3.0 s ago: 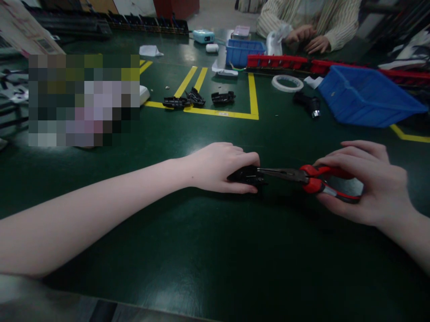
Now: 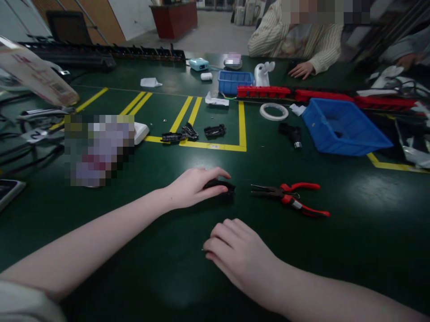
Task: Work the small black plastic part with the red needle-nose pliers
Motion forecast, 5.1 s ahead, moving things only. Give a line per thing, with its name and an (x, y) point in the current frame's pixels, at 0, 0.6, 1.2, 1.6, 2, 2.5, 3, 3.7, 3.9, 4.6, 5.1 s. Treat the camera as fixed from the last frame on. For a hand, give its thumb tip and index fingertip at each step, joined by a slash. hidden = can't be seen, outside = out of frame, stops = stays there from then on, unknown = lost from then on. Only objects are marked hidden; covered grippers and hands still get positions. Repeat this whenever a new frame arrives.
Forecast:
small black plastic part: (220, 189) (230, 199) (232, 218) (233, 219) (232, 219) (233, 220) (232, 220) (231, 218) (231, 218) (233, 210) (234, 194)
thin metal pin: (203, 250) (248, 219) (238, 223) (242, 227) (240, 225) (241, 226) (239, 227) hidden hidden hidden hidden
left hand: (227, 188)/(230, 179) (232, 214)/(240, 190) (240, 244)/(246, 213) (238, 248)/(245, 214) (238, 248)/(243, 215) (238, 247)/(244, 215) (238, 247)/(244, 215) (242, 244)/(236, 213) (240, 242)/(234, 213) (243, 228)/(233, 206) (238, 204)/(231, 189)
right hand: (209, 253)/(206, 250) (256, 215)/(254, 222) (246, 221)/(244, 222) (249, 225)/(249, 226) (247, 223)/(247, 224) (248, 224)/(248, 228) (247, 225)/(247, 228) (243, 228)/(239, 229) (239, 229)/(237, 235) (248, 218)/(241, 207) (279, 201)/(284, 184)

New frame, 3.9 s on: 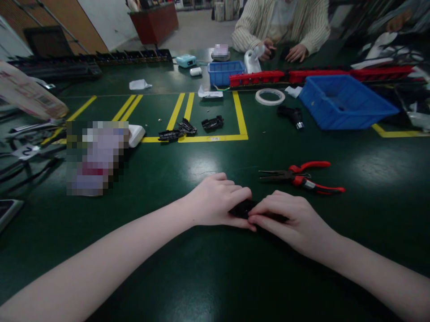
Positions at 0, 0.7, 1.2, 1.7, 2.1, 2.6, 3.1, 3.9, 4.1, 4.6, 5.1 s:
red needle-nose pliers: (298, 176) (298, 176) (297, 174) (307, 176) (301, 181) (298, 183) (302, 180) stops
small black plastic part: (243, 209) (243, 201) (242, 185) (255, 182) stops
left hand: (256, 232)/(245, 203) (257, 217)/(243, 197) (248, 194)/(239, 180) (266, 188)/(250, 183) (263, 193)/(248, 183) stops
right hand: (254, 218)/(253, 225) (261, 206)/(252, 195) (289, 185)/(292, 168) (305, 181)/(303, 170) (304, 183)/(298, 176) (305, 176)/(297, 177) (308, 172)/(300, 174) (308, 173)/(297, 176) (307, 173)/(296, 175) (306, 174)/(297, 176) (307, 175)/(300, 176)

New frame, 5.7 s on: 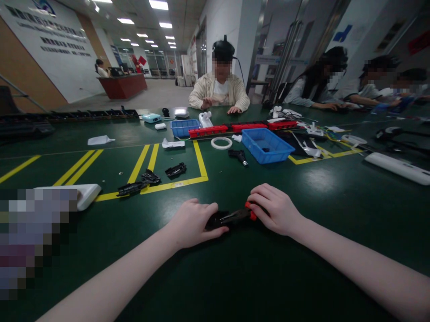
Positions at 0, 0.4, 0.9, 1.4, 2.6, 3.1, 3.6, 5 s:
red needle-nose pliers: (249, 211) (249, 211) (249, 213) (248, 214) (249, 214) (252, 206) (250, 200) (264, 188)
small black plastic part: (217, 220) (216, 219) (216, 220) (217, 220) (217, 221) (217, 219) (219, 215) (222, 209)
left hand: (226, 229)/(213, 221) (226, 229)/(213, 221) (226, 229)/(213, 221) (226, 229)/(213, 221) (229, 230)/(213, 222) (228, 228)/(214, 219) (224, 224)/(226, 204) (219, 217)/(222, 215)
right hand: (251, 204)/(249, 204) (251, 204)/(249, 203) (251, 204)/(249, 206) (249, 205)/(248, 207) (251, 206)/(250, 209) (254, 199)/(251, 200) (251, 194)/(248, 194) (268, 201)/(313, 150)

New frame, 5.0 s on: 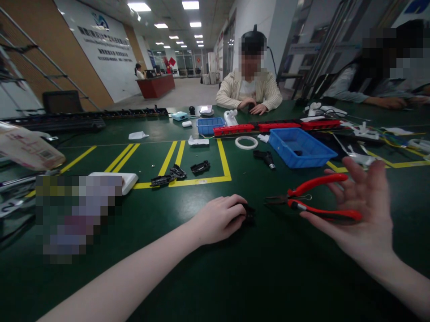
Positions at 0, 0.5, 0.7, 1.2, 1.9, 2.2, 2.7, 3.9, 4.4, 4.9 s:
red needle-nose pliers: (299, 198) (296, 205) (289, 209) (305, 215) (298, 221) (301, 222) (300, 223) (294, 224) stops
small black plastic part: (245, 213) (242, 213) (239, 215) (240, 220) (247, 236) stops
left hand: (242, 221)/(246, 219) (241, 217)/(242, 219) (242, 223)/(245, 215) (249, 229)/(249, 214) (261, 249)/(252, 234) stops
right hand: (301, 213)/(376, 161) (303, 216)/(331, 162) (300, 219)/(307, 189) (318, 215)/(309, 191) (317, 228)/(314, 199) (320, 224)/(313, 197) (316, 220)/(311, 198) (300, 215)/(295, 201) (299, 214)/(295, 199) (301, 211)/(299, 197)

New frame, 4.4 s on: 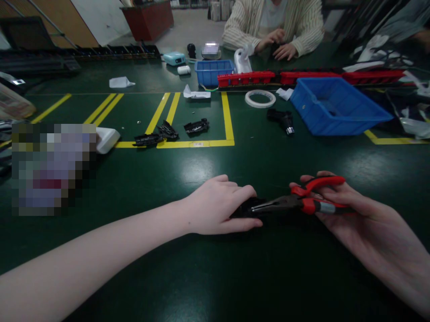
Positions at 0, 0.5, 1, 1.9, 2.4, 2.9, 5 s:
red needle-nose pliers: (307, 199) (309, 198) (318, 198) (328, 219) hidden hidden hidden
small black plastic part: (249, 208) (248, 207) (247, 207) (244, 214) (243, 219) (244, 215) (244, 216)
left hand: (261, 226)/(252, 206) (262, 226)/(253, 205) (258, 228)/(261, 194) (253, 246)/(262, 195) (259, 266)/(256, 201) (254, 247)/(261, 195) (254, 249)/(270, 186)
right hand: (318, 191)/(315, 173) (324, 188)/(323, 170) (334, 189)/(337, 170) (364, 221)/(407, 191) unknown

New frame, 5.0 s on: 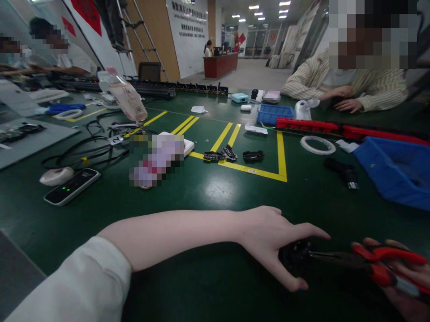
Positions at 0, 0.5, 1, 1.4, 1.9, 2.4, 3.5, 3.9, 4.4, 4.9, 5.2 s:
red needle-nose pliers: hidden hidden hidden (370, 264) (379, 276) (370, 267) (378, 248) (382, 241) (367, 222) (354, 224) (360, 230)
small black plastic part: (296, 256) (297, 245) (297, 247) (296, 242) (293, 248) (292, 249) (295, 240) (299, 242) (302, 236) (299, 242) (300, 244)
left hand: (309, 295)/(329, 236) (298, 269)/(327, 228) (301, 271)/(316, 250) (299, 269)/(318, 248) (293, 267)/(315, 248) (297, 271)/(313, 251) (299, 258)/(310, 235) (294, 249)/(305, 242) (291, 243)/(301, 244) (288, 237)/(314, 245) (286, 234)/(314, 244)

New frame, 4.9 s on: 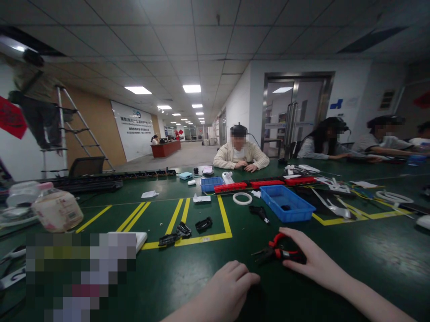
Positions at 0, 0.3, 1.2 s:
red needle-nose pliers: (276, 250) (279, 253) (285, 262)
small black plastic part: (252, 290) (252, 292) (253, 278)
left hand: (244, 290)/(260, 285) (241, 288)/(260, 284) (242, 288)/(257, 265)
right hand: (284, 258)/(278, 232) (277, 263)/(272, 244) (291, 267)/(278, 255)

